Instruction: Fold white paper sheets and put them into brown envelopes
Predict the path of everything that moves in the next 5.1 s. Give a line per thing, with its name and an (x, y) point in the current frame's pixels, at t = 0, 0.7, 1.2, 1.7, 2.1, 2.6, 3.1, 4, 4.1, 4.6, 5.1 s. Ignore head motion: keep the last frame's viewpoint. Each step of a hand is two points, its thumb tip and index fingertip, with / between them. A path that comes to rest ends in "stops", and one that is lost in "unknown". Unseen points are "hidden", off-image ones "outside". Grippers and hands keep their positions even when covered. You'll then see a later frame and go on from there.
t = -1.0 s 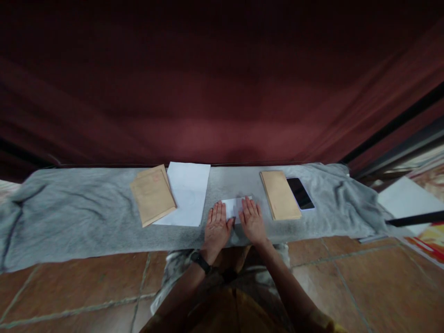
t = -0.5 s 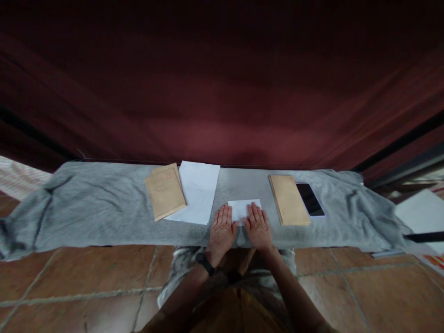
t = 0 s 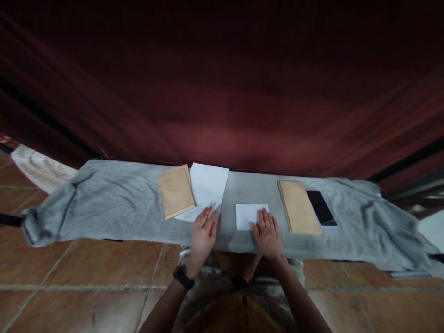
brown envelope: (177, 192) (178, 190) (174, 193) (213, 210) (217, 213) (218, 216) (223, 222) (235, 224) (235, 223) (236, 220) (241, 223)
left hand: (215, 223)/(217, 212) (177, 208)/(161, 203) (170, 206)/(164, 211) (224, 231)/(219, 233) (237, 236)/(234, 240) (240, 240)/(239, 243) (239, 242)/(236, 240) (243, 243)/(253, 216) (244, 241)/(256, 216) (247, 238)/(261, 214) (245, 242)/(259, 216)
right hand: (253, 225)/(260, 211) (253, 226)/(260, 211) (253, 225)/(260, 211) (255, 225)/(260, 211) (246, 225)/(245, 216) (249, 230)/(246, 223) (249, 231)/(245, 229) (262, 232)/(258, 228) (264, 231)/(262, 227) (265, 230)/(261, 226) (262, 232)/(256, 229)

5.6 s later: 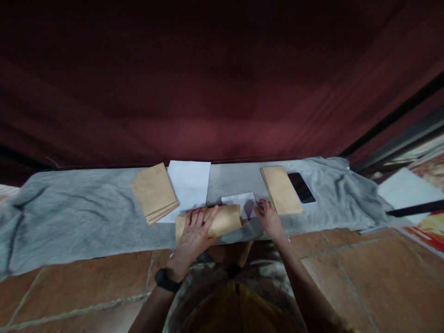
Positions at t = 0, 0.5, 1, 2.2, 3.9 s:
folded white paper: (241, 203) (242, 204) (255, 196) hidden hidden
brown envelope: (209, 222) (204, 225) (204, 224) (218, 225) (224, 212)
left hand: (215, 233)/(217, 208) (210, 235)/(205, 209) (209, 236)/(204, 210) (227, 243)/(223, 208) (220, 236)/(221, 236)
right hand: (254, 207)/(256, 202) (249, 208)/(253, 203) (264, 201)/(263, 200) (246, 218)/(242, 221) (249, 212)/(244, 212)

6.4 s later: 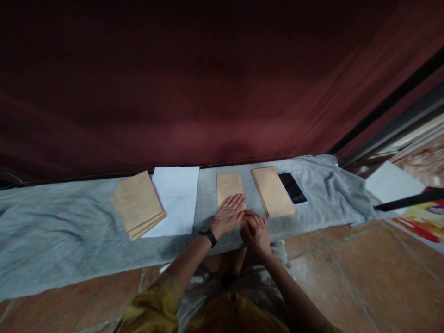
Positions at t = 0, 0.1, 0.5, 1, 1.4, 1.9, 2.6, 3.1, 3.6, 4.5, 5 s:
left hand: (243, 213)/(246, 201) (242, 216)/(246, 204) (238, 228)/(241, 220) (234, 225)/(240, 221) (234, 225)/(240, 222) (234, 229)/(240, 226) (233, 229)/(237, 226) (231, 229)/(237, 224) (231, 225)/(237, 220) (224, 218)/(222, 204) (234, 217)/(222, 200)
right hand: (247, 224)/(242, 218) (248, 224)/(243, 220) (238, 219)/(234, 207) (232, 200)/(230, 187) (228, 197)/(227, 185) (228, 210)/(221, 202) (225, 204)/(219, 199) (230, 216)/(222, 213) (237, 221)/(232, 210) (233, 232)/(234, 215) (241, 220)/(241, 206)

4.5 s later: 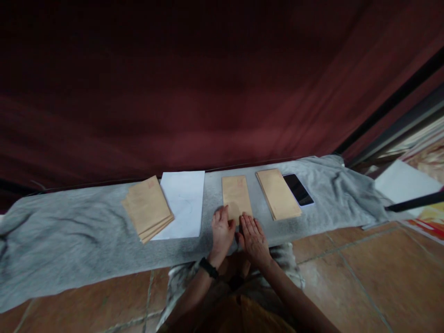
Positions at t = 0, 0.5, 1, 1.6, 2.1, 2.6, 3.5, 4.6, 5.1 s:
left hand: (230, 221)/(228, 206) (240, 220)/(228, 203) (237, 222)/(232, 206) (232, 224)/(231, 212) (239, 204)/(237, 191) (245, 199)/(246, 188) (252, 228)/(259, 215) (253, 244)/(255, 230) (257, 244)/(258, 230)
right hand: (240, 235)/(240, 217) (247, 222)/(246, 209) unknown

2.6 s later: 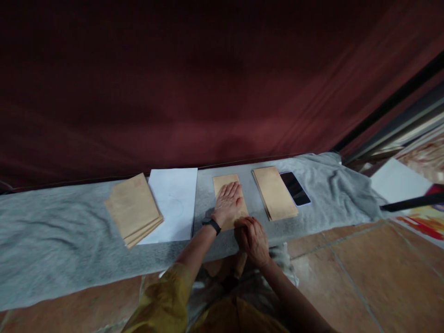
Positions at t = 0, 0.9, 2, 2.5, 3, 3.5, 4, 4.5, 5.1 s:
left hand: (240, 199)/(241, 187) (247, 229)/(254, 215) (248, 246)/(250, 231) (252, 247)/(253, 231) (250, 246)/(252, 233) (247, 250)/(248, 242) (243, 250)/(247, 240) (233, 240)/(234, 227) (232, 241)/(235, 226)
right hand: (244, 231)/(241, 221) (245, 230)/(245, 216) (224, 204)/(223, 192) (216, 192)/(218, 180) (215, 205)/(213, 193) (226, 221)/(219, 213) (238, 236)/(229, 227) (249, 228)/(248, 217) (248, 223)/(248, 217)

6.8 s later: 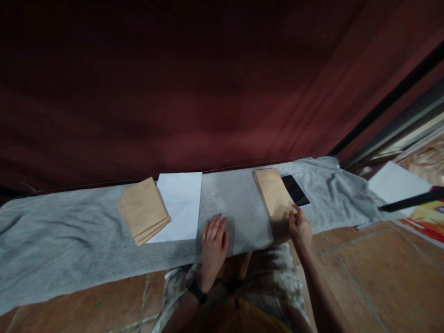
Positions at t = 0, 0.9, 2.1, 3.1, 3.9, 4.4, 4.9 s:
white paper sheet: (179, 205) (181, 202) (229, 209) stops
left hand: (224, 234)/(226, 221) (190, 225)/(190, 223) (246, 229)/(251, 229) (231, 226)/(230, 211) (228, 221)/(219, 207) (237, 213)/(233, 200) (231, 208)/(230, 195)
right hand: (291, 213)/(292, 207) (259, 223)/(254, 217) (258, 223)/(252, 219) (240, 217)/(239, 205) (244, 218)/(249, 204) (245, 219)/(250, 204) (234, 207)/(234, 195)

